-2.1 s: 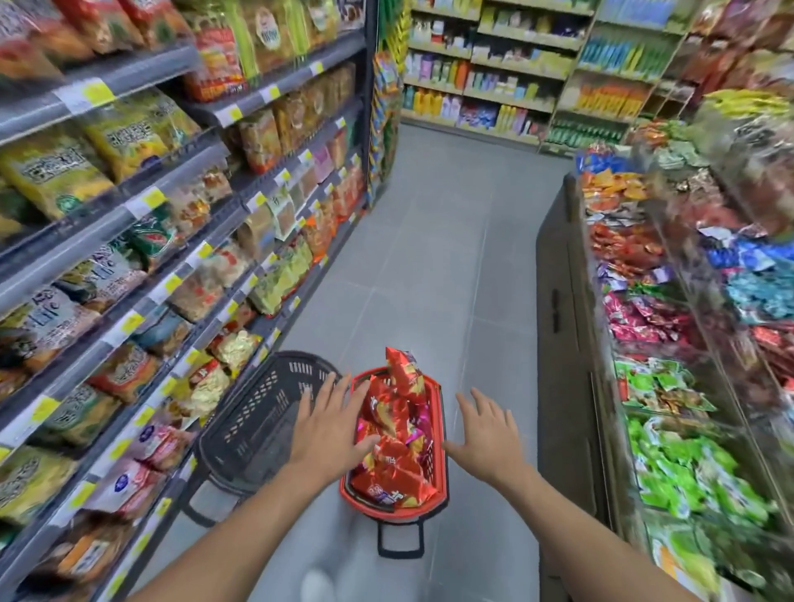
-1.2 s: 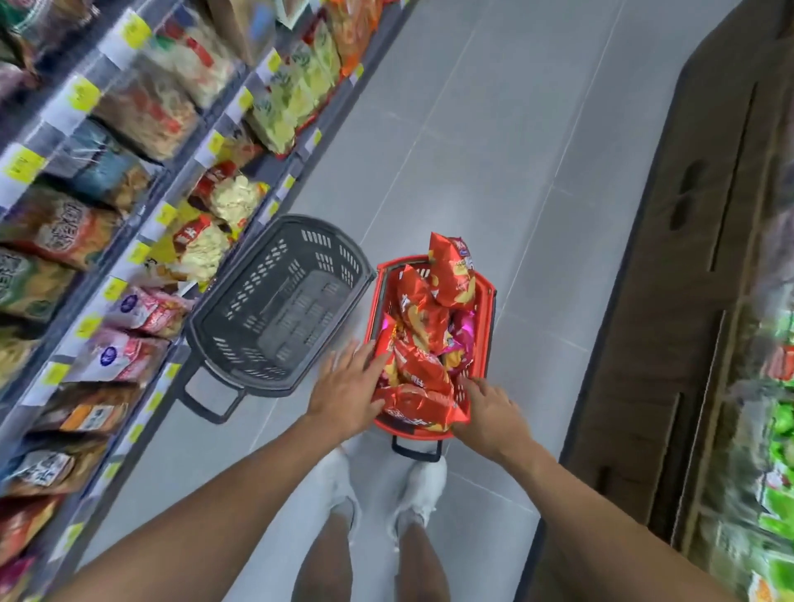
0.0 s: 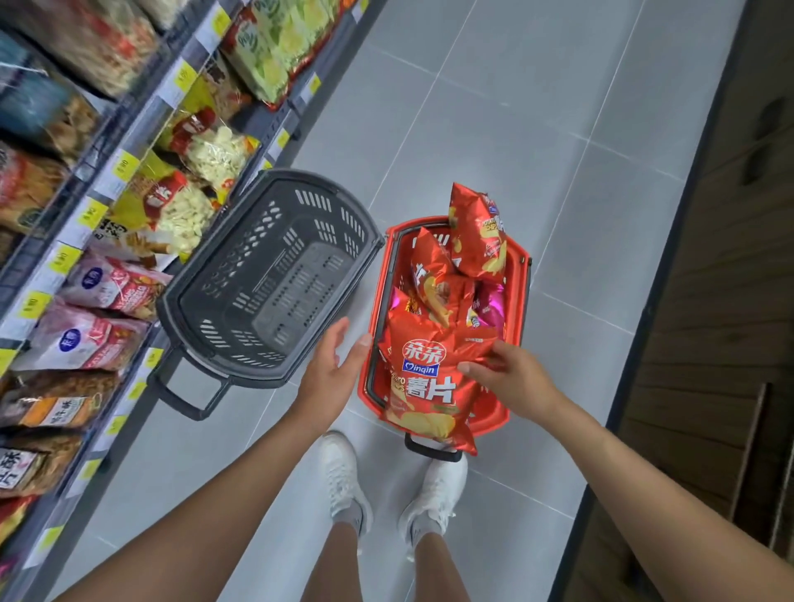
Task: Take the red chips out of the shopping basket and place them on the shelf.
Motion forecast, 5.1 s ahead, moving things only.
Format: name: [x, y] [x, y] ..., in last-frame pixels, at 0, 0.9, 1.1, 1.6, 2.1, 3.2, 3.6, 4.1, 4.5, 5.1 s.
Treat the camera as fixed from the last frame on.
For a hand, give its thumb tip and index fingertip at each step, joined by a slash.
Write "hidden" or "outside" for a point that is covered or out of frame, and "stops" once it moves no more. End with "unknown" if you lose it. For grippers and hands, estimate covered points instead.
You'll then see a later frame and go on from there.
red potato chip bag: [431, 379] [415, 378] [403, 374] [336, 356] [316, 356] outside outside hidden hidden hidden
red potato chip bag: hidden hidden hidden [445, 355] [444, 359] [266, 16] outside hidden hidden hidden
left hand: [371, 331]/[351, 317] [420, 368]/[406, 353] [409, 367]/[394, 349] [343, 346]/[318, 334] [326, 346]/[297, 334] outside unknown
right hand: [458, 365]/[463, 356] [461, 338]/[452, 341] [453, 337]/[445, 340] [457, 377]/[475, 357] [459, 355]/[467, 359] unknown

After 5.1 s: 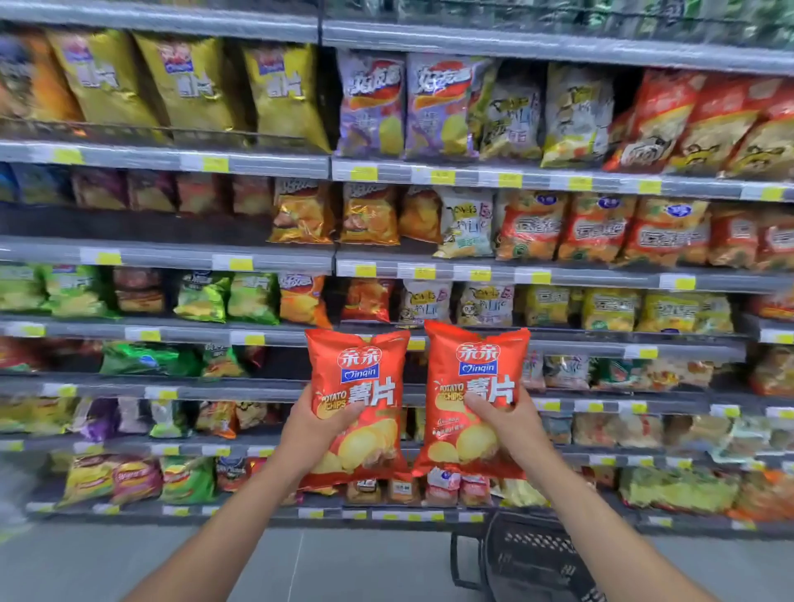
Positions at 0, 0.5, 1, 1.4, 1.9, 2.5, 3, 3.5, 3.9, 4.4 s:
red potato chip bag: [356, 406] [127, 418] [73, 368] [116, 303] [119, 268] [109, 249] [113, 244] [108, 239] stops
red potato chip bag: [473, 400] [292, 385] [215, 334] [210, 276] [195, 248] [185, 237] [186, 236] [194, 221] [211, 215] [228, 209]
left hand: [365, 406]/[347, 389] [138, 416]/[128, 400] [80, 363]/[71, 351] [120, 298]/[116, 289] [122, 257]/[125, 258] [106, 239]/[115, 238] [110, 233]/[116, 232] [100, 225]/[114, 231] stops
right hand: [462, 396]/[483, 384] [270, 384]/[311, 366] [205, 335]/[230, 324] [189, 273]/[224, 262] [178, 264]/[205, 246] [178, 227]/[206, 229] [167, 256]/[204, 240] [180, 220]/[215, 240] [204, 211]/[226, 223] [204, 217]/[253, 221]

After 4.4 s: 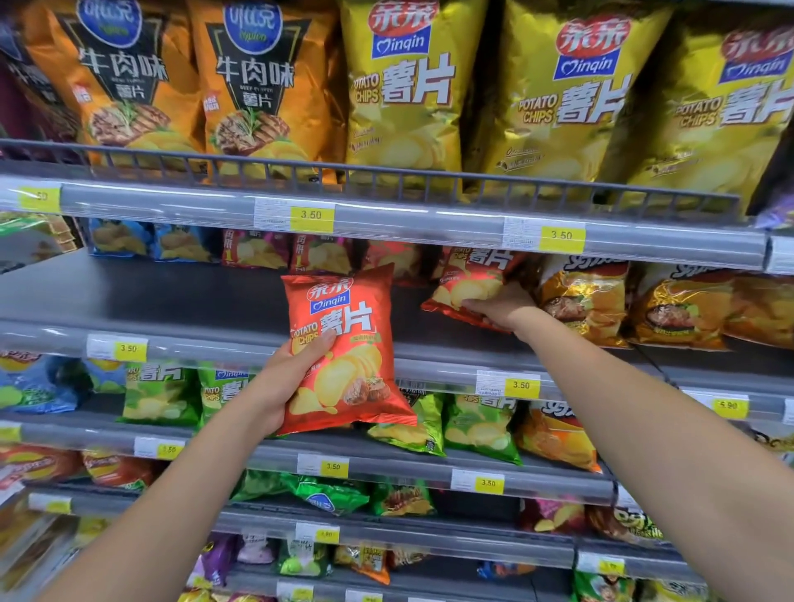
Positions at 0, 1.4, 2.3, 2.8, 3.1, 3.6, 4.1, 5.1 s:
red potato chip bag: [341, 351] [344, 354] [475, 321] [462, 306] [464, 304] stops
left hand: [340, 332]/[339, 337] [347, 333]/[344, 336] [473, 312]/[448, 309] [444, 323]/[429, 284] [446, 318]/[425, 292] [445, 316]/[437, 308] [436, 327]/[427, 318] outside
right hand: [451, 303]/[491, 300] [463, 294]/[512, 276] [504, 327]/[504, 336] [482, 312]/[508, 299] [480, 314]/[506, 306] [472, 313]/[495, 305] [507, 331]/[534, 320] outside

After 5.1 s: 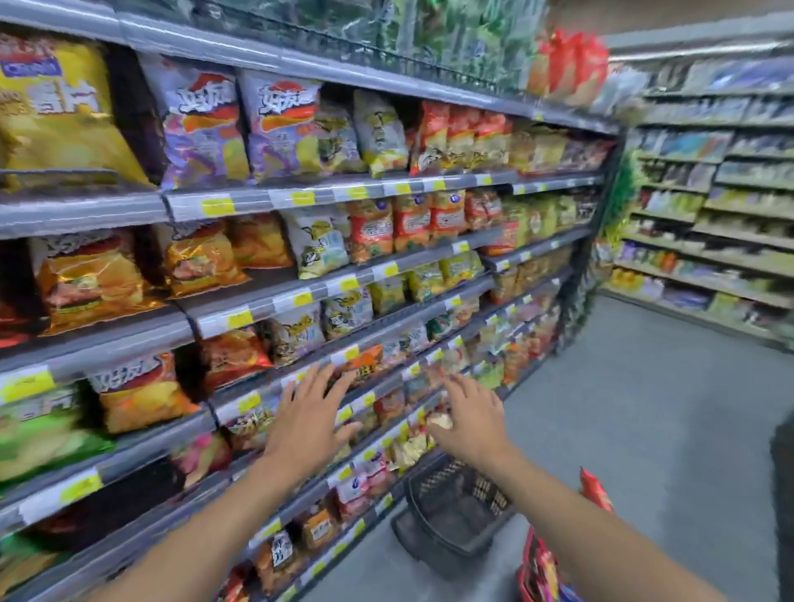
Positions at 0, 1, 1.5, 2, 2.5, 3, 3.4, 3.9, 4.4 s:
red potato chip bag: [595, 493] [595, 493] [595, 493] [595, 493] [604, 495] [619, 484] [609, 477] [603, 481] [600, 480]
left hand: [363, 416]/[351, 365] [577, 444]/[575, 411] [608, 457]/[604, 429] [593, 476]/[592, 457] [563, 493]/[560, 477] [570, 478]/[567, 474] [613, 459]/[597, 471] [604, 466]/[601, 475] [604, 468]/[597, 474]
right hand: [425, 422]/[440, 379] [641, 483]/[667, 477] [658, 487]/[678, 487] [632, 508]/[646, 511] [607, 509]/[614, 514] [627, 503]/[623, 506] [616, 491]/[615, 491] [627, 474]/[629, 489] [609, 475]/[609, 478]

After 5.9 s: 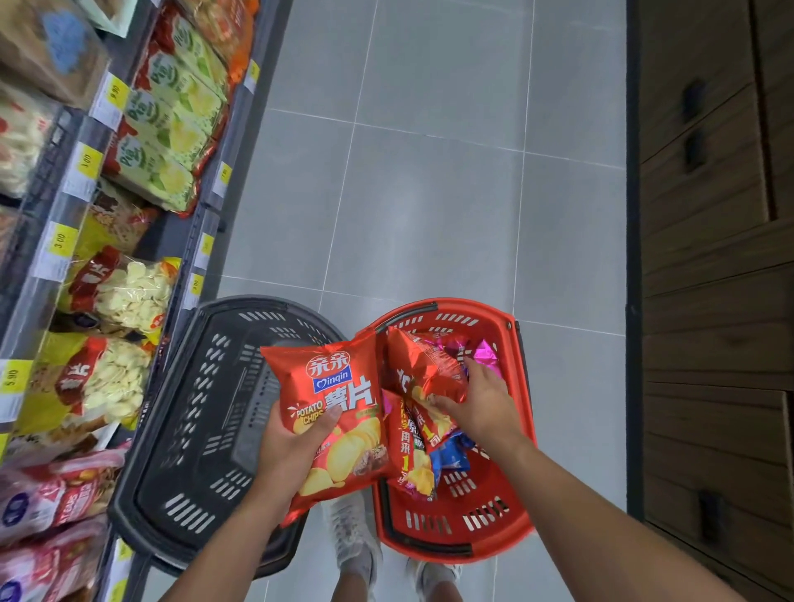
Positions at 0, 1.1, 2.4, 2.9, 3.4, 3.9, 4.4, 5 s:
red potato chip bag: [334, 418] [231, 328] hidden hidden hidden hidden hidden hidden
red potato chip bag: [426, 379] [489, 280] hidden hidden hidden hidden hidden hidden
left hand: [343, 407]/[320, 393] [254, 311]/[223, 281] unknown
right hand: [430, 394]/[468, 357] [522, 311]/[517, 274] unknown

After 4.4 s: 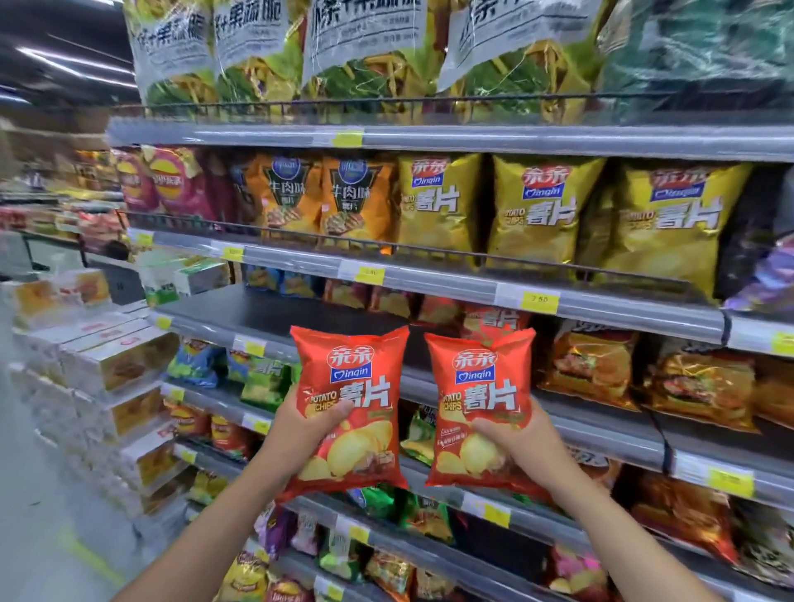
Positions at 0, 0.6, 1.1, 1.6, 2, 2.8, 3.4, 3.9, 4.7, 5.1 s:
red potato chip bag: [346, 411] [314, 349] [303, 333] [302, 326] [304, 328] [326, 328] [395, 332] [408, 333] [414, 326] [408, 322]
red potato chip bag: [481, 410] [411, 363] [395, 329] [401, 327] [415, 324] [421, 319] hidden hidden hidden hidden
left hand: [355, 403]/[340, 385] [320, 339]/[315, 330] [304, 318]/[309, 316] [306, 312]/[308, 312] [305, 313]/[309, 314] [328, 313]/[331, 312] [392, 296]/[403, 310] [399, 328]/[397, 322] [404, 330]/[402, 317] [395, 340]/[393, 325]
right hand: [467, 429]/[486, 400] [401, 357]/[416, 358] [390, 308]/[419, 315] [386, 328]/[426, 316] [412, 324]/[438, 325] [415, 322]/[450, 317] [407, 325]/[425, 338] [414, 327]/[448, 326] [418, 330]/[435, 330] [413, 340]/[442, 333]

